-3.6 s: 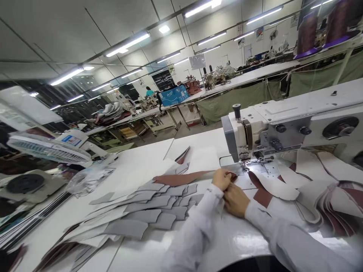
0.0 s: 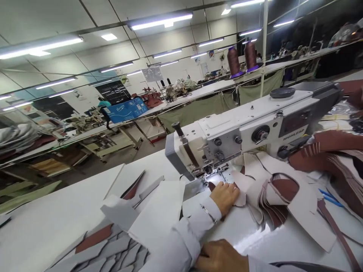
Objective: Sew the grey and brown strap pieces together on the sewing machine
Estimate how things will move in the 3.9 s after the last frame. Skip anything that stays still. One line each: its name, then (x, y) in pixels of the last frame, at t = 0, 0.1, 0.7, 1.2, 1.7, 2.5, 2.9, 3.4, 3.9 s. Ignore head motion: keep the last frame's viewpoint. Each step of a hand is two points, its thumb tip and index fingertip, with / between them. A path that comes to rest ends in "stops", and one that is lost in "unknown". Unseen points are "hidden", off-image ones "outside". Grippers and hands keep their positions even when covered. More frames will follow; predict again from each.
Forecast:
long brown strap with grey backing: (171, 236) (172, 234) (179, 222) (162, 216) (161, 217) (160, 207) (155, 204) (156, 202) (157, 199)
curved light grey piece: (237, 195) (235, 190) (194, 215) (151, 242) (157, 232) (160, 221) hidden hidden hidden
left hand: (232, 199)/(235, 194) (232, 192)/(234, 191) (135, 229)/(153, 209) (198, 208)/(201, 204) (199, 207)/(201, 206) (203, 198)/(204, 199) (204, 194)/(206, 193) (202, 194)/(207, 192) (201, 195)/(208, 190)
right hand: (200, 269)/(192, 267) (205, 253)/(194, 256) (205, 221)/(201, 207) (187, 241)/(193, 212) (183, 244)/(192, 218) (180, 230)/(187, 210) (182, 219)/(191, 206) (182, 219)/(188, 208) (181, 219)/(183, 209)

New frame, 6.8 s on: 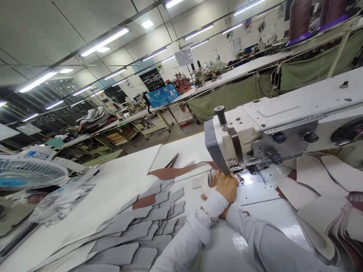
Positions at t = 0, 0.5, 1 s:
long brown strap with grey backing: hidden (189, 169) (187, 178)
curved light grey piece: hidden (204, 183) (192, 203)

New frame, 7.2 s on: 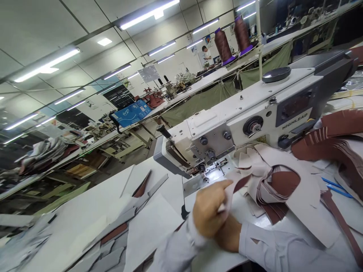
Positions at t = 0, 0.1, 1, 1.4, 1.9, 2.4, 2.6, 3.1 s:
long brown strap piece: hidden (216, 203) (139, 225) (143, 222) (143, 222) (139, 222) (141, 219) (142, 217)
curved light grey piece: (230, 193) (204, 218) (152, 224) (153, 223) (154, 223) (152, 221) (152, 220) (153, 217)
left hand: (227, 199)/(227, 207) (202, 218)/(210, 209) (199, 199)/(202, 198) (198, 201)/(206, 198) (198, 202)/(205, 199) (199, 196)/(206, 193) (199, 192)/(206, 190) (199, 191)/(207, 189)

